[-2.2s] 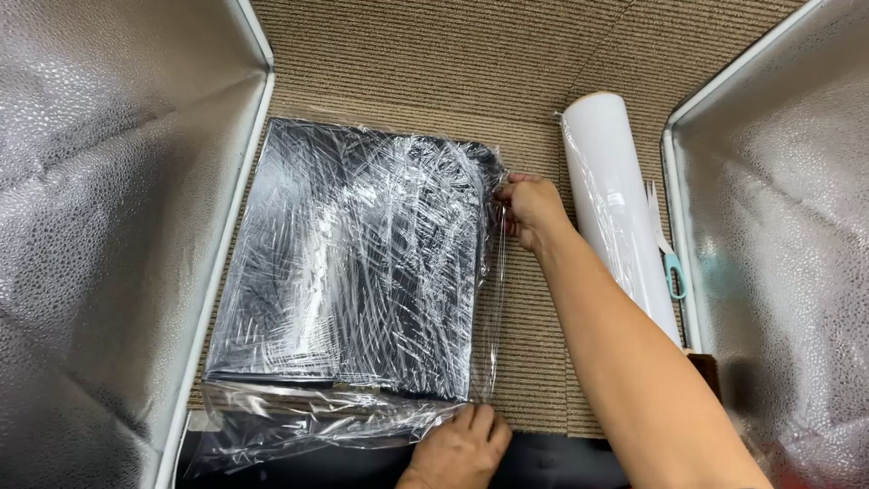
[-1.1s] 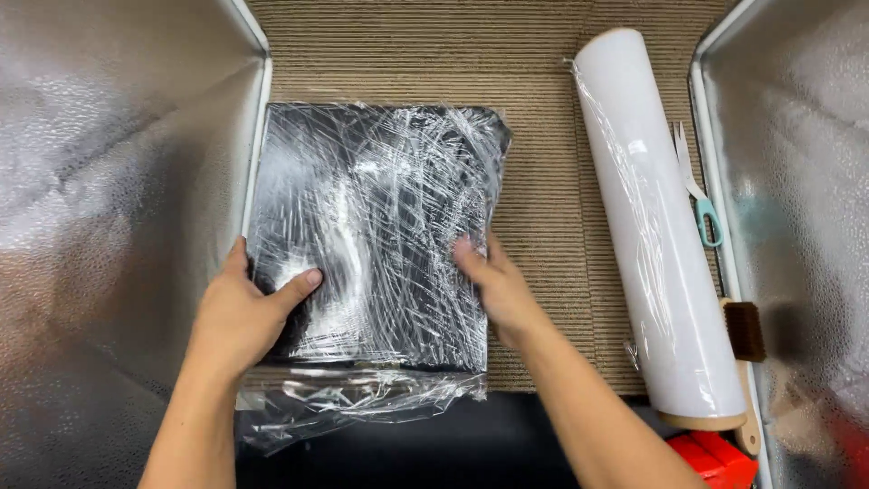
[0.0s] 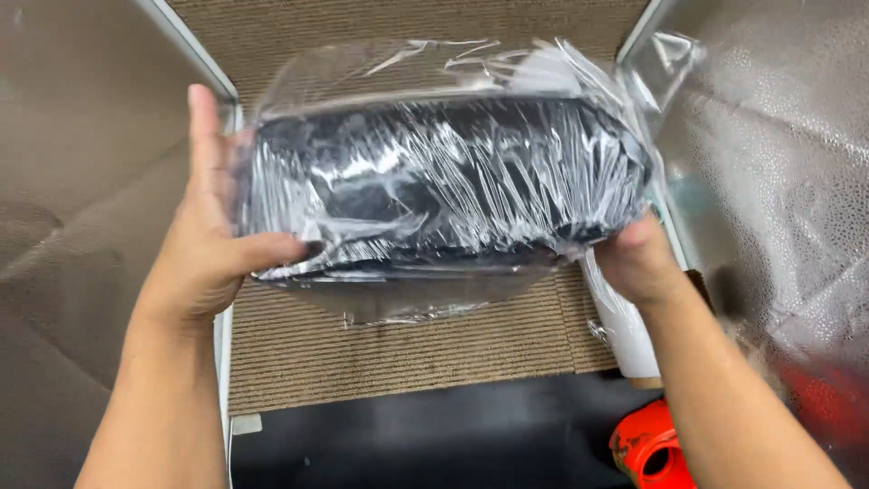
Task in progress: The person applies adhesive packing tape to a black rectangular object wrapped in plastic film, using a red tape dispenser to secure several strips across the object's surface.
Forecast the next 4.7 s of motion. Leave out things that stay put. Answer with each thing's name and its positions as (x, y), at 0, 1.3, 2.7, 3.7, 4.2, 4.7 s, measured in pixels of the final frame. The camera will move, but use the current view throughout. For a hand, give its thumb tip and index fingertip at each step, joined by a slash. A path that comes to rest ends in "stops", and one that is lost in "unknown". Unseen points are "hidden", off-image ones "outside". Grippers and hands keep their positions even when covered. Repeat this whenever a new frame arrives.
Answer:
black box wrapped in plastic film: (437, 190) (430, 197) (405, 199) (474, 197) (464, 207) (443, 210)
left hand: (301, 244)/(197, 89) (438, 256)/(372, 213) (255, 202)/(220, 106) (394, 283)/(360, 232) (251, 245)/(151, 192) (360, 297)/(276, 210)
right hand: (596, 245)/(553, 158) (547, 172)/(545, 153) (436, 274)/(385, 145) (725, 173)/(626, 100) (599, 191)/(563, 106) (512, 189)/(536, 108)

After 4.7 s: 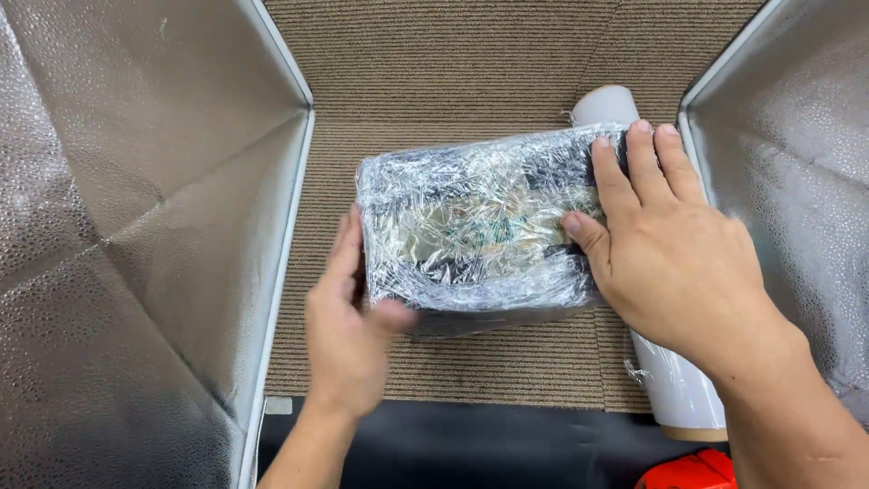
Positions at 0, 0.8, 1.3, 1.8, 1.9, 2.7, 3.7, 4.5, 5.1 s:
black box wrapped in plastic film: (505, 228) (508, 216) (505, 213) (508, 218) (506, 214) (581, 180) (527, 141) (516, 191) (519, 154)
red tape dispenser with packing tape: (686, 473) (686, 473) (686, 473) (686, 473) (686, 473) (686, 473) (709, 487) outside outside
left hand: (418, 298)/(355, 209) (462, 143)/(372, 38) (336, 244)/(370, 198) (299, 265)/(342, 212) (319, 264)/(323, 180) (465, 174)/(568, 125) (558, 254)/(586, 161) (586, 285)/(612, 166) (638, 316)/(659, 183)
right hand: (574, 216)/(606, 143) (501, 298)/(521, 127) (519, 175)/(590, 100) (521, 177)/(589, 106) (525, 176)/(594, 103) (690, 236)/(753, 169) (648, 475)/outside outside outside/(865, 376)

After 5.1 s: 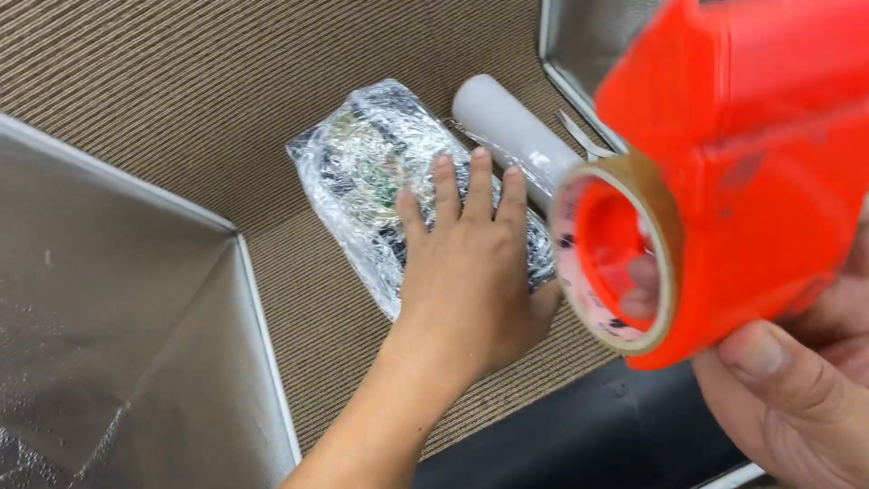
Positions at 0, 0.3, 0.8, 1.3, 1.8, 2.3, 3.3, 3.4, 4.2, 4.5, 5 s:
black box wrapped in plastic film: (401, 197) (404, 255) (404, 255) (404, 255) (404, 255) (404, 255) (404, 255) (404, 255) (438, 222) (442, 213) (436, 217)
red tape dispenser with packing tape: (726, 177) (455, 105) (384, 187) (390, 190) (384, 191) (378, 194) (502, 304) (508, 300) hidden hidden (528, 369)
left hand: (563, 286)/(510, 169) (350, 158)/(377, 126) (326, 89)/(330, 127) (326, 92)/(353, 122) (343, 126)/(330, 137) (346, 171)/(358, 172) (333, 32)/(333, 41) (337, 36)/(335, 47) (358, 113)/(359, 119) (364, 105)/(342, 81) (373, 104)/(365, 156)
right hand: (739, 329)/(709, 271) (505, 220)/(472, 135) (413, 232)/(408, 218) (414, 236)/(409, 221) (422, 235)/(414, 214) (414, 242)/(409, 218) (529, 363)/(538, 345) (534, 363)/(541, 344) unknown

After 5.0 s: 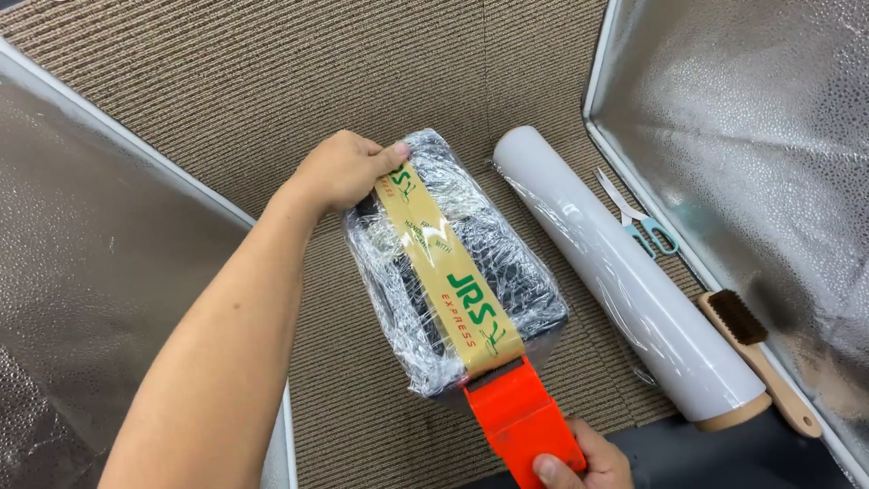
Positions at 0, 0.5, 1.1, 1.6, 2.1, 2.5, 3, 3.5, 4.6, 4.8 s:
black box wrapped in plastic film: (452, 262) (486, 338) (507, 356) (453, 324) (460, 318) (472, 310) (465, 304) (464, 292) (524, 361) (506, 326)
red tape dispenser with packing tape: (524, 424) (515, 342) (469, 291) outside (597, 478) (600, 460) (593, 469) (556, 433) (562, 373) (571, 365)
left hand: (410, 147)/(395, 192) (360, 169)/(377, 195) (457, 355)/(362, 176) (392, 347)/(379, 219) (419, 256)/(396, 201) (484, 266)/(412, 190) (464, 239)/(394, 184) (393, 221)/(355, 174) (353, 238)/(369, 139) (454, 189)/(458, 141)
right hand: (535, 448)/(540, 451) (529, 337)/(560, 406) (460, 260)/(498, 307) outside outside outside/(608, 488) outside (564, 441)/(582, 465) (550, 319)/(619, 410) (564, 312)/(615, 412)

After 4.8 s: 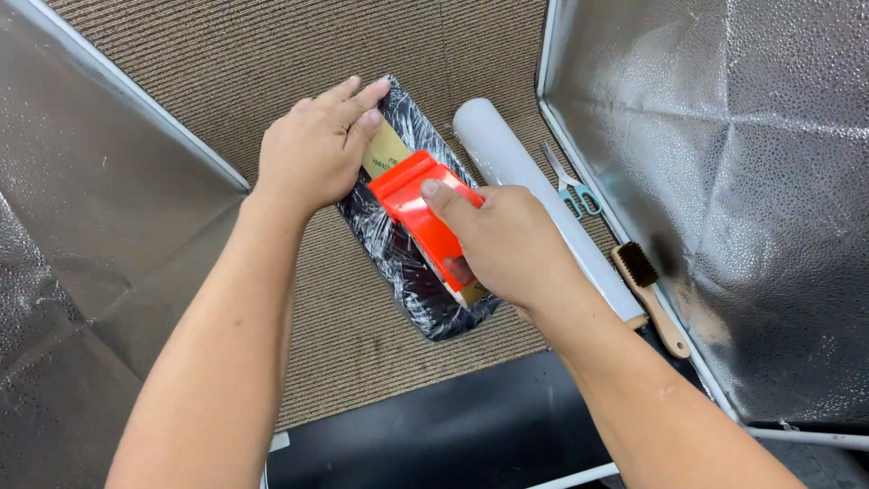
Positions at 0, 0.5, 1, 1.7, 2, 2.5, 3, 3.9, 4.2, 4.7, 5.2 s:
black box wrapped in plastic film: (407, 215) (402, 203) (392, 204) (431, 268) (433, 260) (418, 241) (419, 239) (416, 241) (420, 239) (396, 234) (366, 265)
red tape dispenser with packing tape: (430, 217) (516, 377) (465, 315) (464, 275) (433, 250) (499, 348) (520, 383) (508, 382) (539, 386) (555, 361) (576, 324)
left hand: (375, 112)/(385, 81) (347, 111)/(353, 93) (333, 112)/(310, 107) (313, 146)/(329, 174) (389, 160)/(401, 151) (364, 165)/(371, 141) (360, 163)/(369, 141) (361, 166)/(368, 138) (366, 162)/(367, 137) (470, 299)/(468, 215) (391, 371)/(411, 279)
right hand: (429, 183)/(455, 247) (524, 385)/(529, 399) (472, 322)/(481, 337) (473, 258)/(518, 307) (447, 237)/(459, 278) (505, 336)/(539, 386) (527, 388)/(548, 417) (496, 387)/(540, 399) (529, 405)/(563, 391) (562, 377)/(573, 384) (586, 337)/(582, 356)

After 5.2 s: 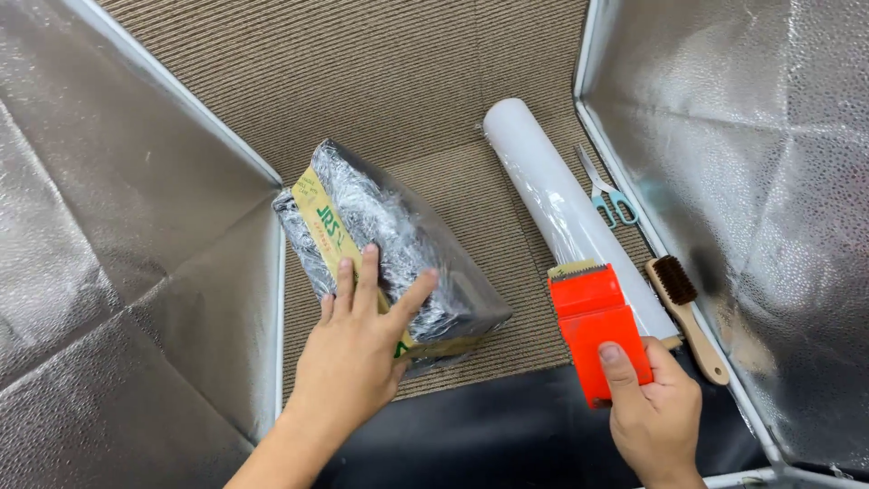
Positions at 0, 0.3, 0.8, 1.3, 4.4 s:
black box wrapped in plastic film: (387, 255) (400, 266) (427, 289) (427, 289) (470, 310)
red tape dispenser with packing tape: (600, 330) (598, 326) (516, 373) (473, 382) hidden
left hand: (405, 362)/(430, 272) (408, 377)/(352, 335) (411, 434)/(385, 379) (425, 333)/(438, 335) (423, 193)/(413, 208)
right hand: (609, 344)/(604, 363) (613, 343)/(610, 365) (534, 400)/(535, 393) (487, 409)/(497, 407) unknown

